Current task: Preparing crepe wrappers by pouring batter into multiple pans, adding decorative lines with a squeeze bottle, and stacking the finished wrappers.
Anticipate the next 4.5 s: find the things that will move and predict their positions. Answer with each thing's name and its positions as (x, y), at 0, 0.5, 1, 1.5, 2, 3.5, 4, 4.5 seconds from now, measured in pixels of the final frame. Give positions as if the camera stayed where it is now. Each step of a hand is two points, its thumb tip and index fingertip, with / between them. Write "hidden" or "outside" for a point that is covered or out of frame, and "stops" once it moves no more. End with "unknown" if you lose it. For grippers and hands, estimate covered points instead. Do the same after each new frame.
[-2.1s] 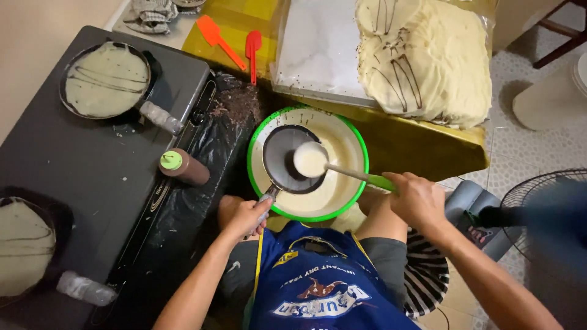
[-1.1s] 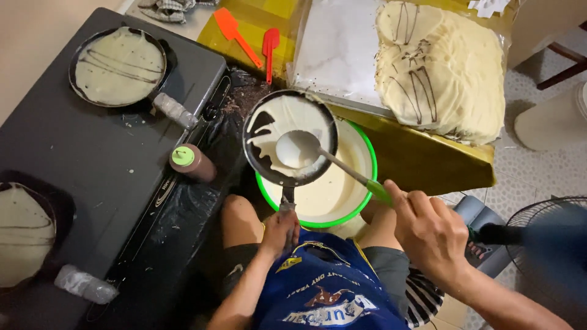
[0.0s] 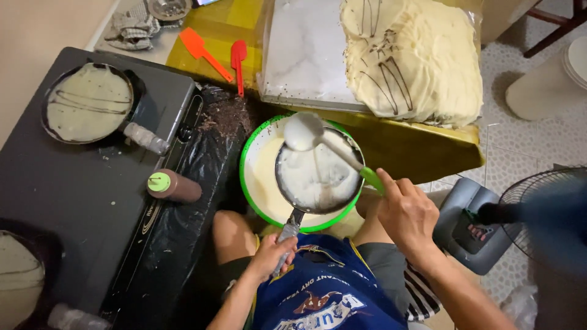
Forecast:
small black frying pan with wrapped handle: (318, 171) (296, 167) (289, 161) (302, 169) (287, 171) (8, 282) stops
small black frying pan with wrapped handle: (16, 278) (16, 278) (16, 278) (16, 278) (16, 278) (321, 89) (373, 12) outside
metal ladle with green handle: (338, 152) (341, 160) (349, 165) (339, 204) (330, 210) (348, 213) stops
left hand: (297, 239)/(293, 248) (278, 234)/(275, 244) (272, 226)/(273, 238) (257, 219)/(247, 228) (278, 219)/(272, 232) unknown
right hand: (396, 194)/(381, 170) (386, 200)/(384, 176) (399, 203)/(396, 188) (363, 217)/(359, 219) (332, 217)/(334, 198) (364, 151)/(359, 161) (403, 56)/(403, 33) (407, 11)/outside

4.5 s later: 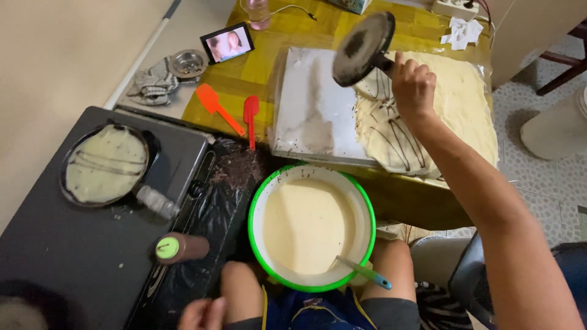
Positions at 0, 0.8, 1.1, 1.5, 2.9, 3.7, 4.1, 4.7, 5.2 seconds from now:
small black frying pan with wrapped handle: (363, 49) (64, 323) (174, 269) (312, 252) (242, 239) (292, 218) (282, 209) (284, 203) (314, 233)
metal ladle with green handle: (358, 269) (358, 269) (358, 269) (358, 269) (365, 272) (359, 245) (331, 231) (320, 241) (342, 233)
chocolate squeeze bottle with green cap: (182, 248) (177, 246) (239, 252) (324, 242) (183, 251) stops
left hand: (222, 300)/(215, 303) outside outside (303, 321)/outside outside (274, 272)/(267, 285) (266, 263)/(267, 280) (298, 278)/(303, 289) (297, 267)/(294, 285)
right hand: (414, 73)/(400, 51) (172, 278)/(184, 219) (227, 261)/(242, 224) (340, 255)/(333, 249) (342, 264)/(343, 268) (412, 264)/(406, 244) (383, 259)/(376, 238) (390, 273)/(372, 252) (380, 264)/(381, 242)

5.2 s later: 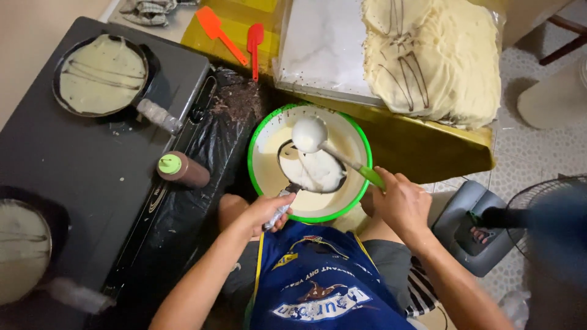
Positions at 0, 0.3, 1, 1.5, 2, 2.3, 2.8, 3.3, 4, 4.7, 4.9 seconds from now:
small black frying pan with wrapped handle: (312, 166) (326, 164) (335, 161) (307, 160) (293, 159) (281, 160) (198, 73) (101, 75) stops
small black frying pan with wrapped handle: (102, 76) (102, 76) (102, 76) (102, 76) (102, 76) (102, 76) (107, 18) (306, 70) outside (191, 124) (109, 196)
metal ladle with green handle: (341, 159) (347, 157) (353, 147) (349, 197) (347, 206) (355, 208) stops
left hand: (295, 193)/(290, 212) (300, 206)/(291, 221) (303, 222)/(302, 236) (264, 214)/(253, 220) (264, 206)/(258, 212) (277, 212)/(268, 218) (228, 142)/(237, 154) (158, 105)/(176, 109) (268, 197)/(282, 200) (282, 187)/(274, 182) (204, 253)/(196, 249)
right hand: (375, 189)/(378, 170) (377, 190)/(379, 175) (390, 184)/(394, 163) (378, 210)/(375, 216) (355, 216)/(364, 211) (242, 127)/(239, 117) (172, 65)/(173, 81) (364, 132)/(346, 133) (440, 51)/(449, 32) (274, 173)/(260, 188) (216, 176)/(226, 150)

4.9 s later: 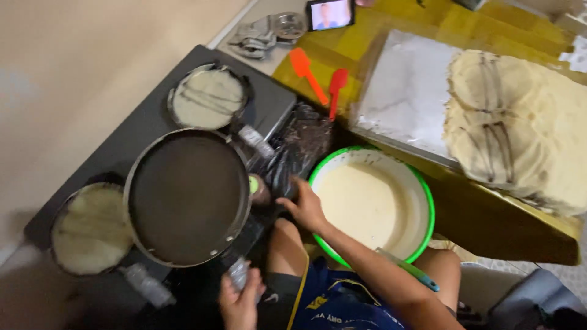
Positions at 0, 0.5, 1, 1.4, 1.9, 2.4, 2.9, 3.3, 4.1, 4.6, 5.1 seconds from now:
small black frying pan with wrapped handle: (188, 198) (268, 204) (389, 232) (369, 219) (129, 223) (321, 200) (347, 198) (357, 194) (350, 180) (373, 215) (395, 207)
metal ladle with green handle: (405, 267) (405, 267) (405, 267) (405, 267) (405, 267) (395, 257) (424, 232) (402, 223) (402, 217) (404, 215) (424, 218)
chocolate squeeze bottle with green cap: (259, 190) (343, 213) (418, 272) (435, 248) (253, 190) stops
left hand: (254, 272)/(246, 265) (280, 280)/(274, 294) (362, 287)/(351, 298) (347, 279)/(337, 290) (224, 296)/(223, 307) (308, 268)/(296, 274) (320, 243)/(302, 242) (334, 233)/(325, 247) (351, 250)/(349, 261) (351, 246)/(337, 257) (358, 266)/(348, 274)
right hand: (278, 200)/(291, 177) (326, 219)/(344, 186) (417, 289)/(423, 264) (412, 244)/(438, 230) (244, 206)/(254, 175) (408, 259)/(409, 259) (470, 262)/(465, 249) (447, 266)/(442, 242) (462, 273)/(449, 249) (436, 256)/(435, 238) (473, 271)/(470, 250)

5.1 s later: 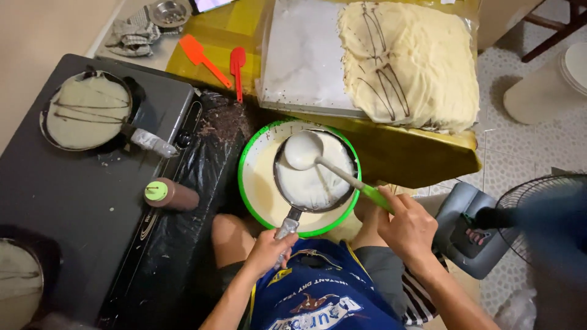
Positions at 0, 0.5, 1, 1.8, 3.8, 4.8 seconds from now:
small black frying pan with wrapped handle: (15, 284) (15, 284) (15, 284) (14, 276) (372, 13) (86, 258)
small black frying pan with wrapped handle: (316, 170) (279, 179) (290, 184) (277, 166) hidden outside
metal ladle with green handle: (338, 171) (343, 190) (333, 218) (350, 223) stops
left hand: (296, 235)/(289, 245) (256, 234)/(240, 235) (257, 226)/(248, 233) (207, 259)/(202, 254) unknown
right hand: (388, 205)/(382, 187) (377, 213)/(376, 199) (355, 229)/(346, 220) (54, 320)/(80, 324) (415, 48)/(407, 25) (168, 222)/(180, 175)

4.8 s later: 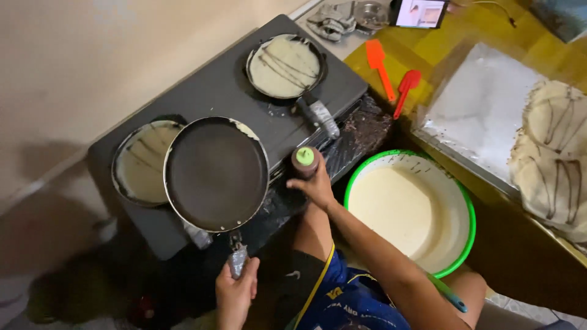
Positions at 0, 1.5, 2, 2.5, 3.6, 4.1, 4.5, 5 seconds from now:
small black frying pan with wrapped handle: (216, 174) (178, 166) (293, 166) (402, 166) (508, 250) (337, 207) (360, 199) (383, 212)
metal ladle with green handle: (446, 291) (446, 291) (446, 291) (446, 291) (446, 291) (446, 291) (434, 276) (420, 259)
chocolate squeeze bottle with green cap: (306, 163) (326, 177) (307, 173) (291, 169) stops
red silicone spatula: (406, 90) (406, 90) (406, 94) (481, 144) outside (398, 99) (398, 86) (398, 86)
left hand: (257, 260)/(254, 267) (241, 252)/(242, 266) unknown
right hand: (291, 183)/(316, 151) (317, 193)/(326, 164) (406, 108)/(413, 97) (465, 171)/(468, 163) outside (403, 129)/(405, 112) (397, 259)/(409, 243) (431, 269)/(428, 272)

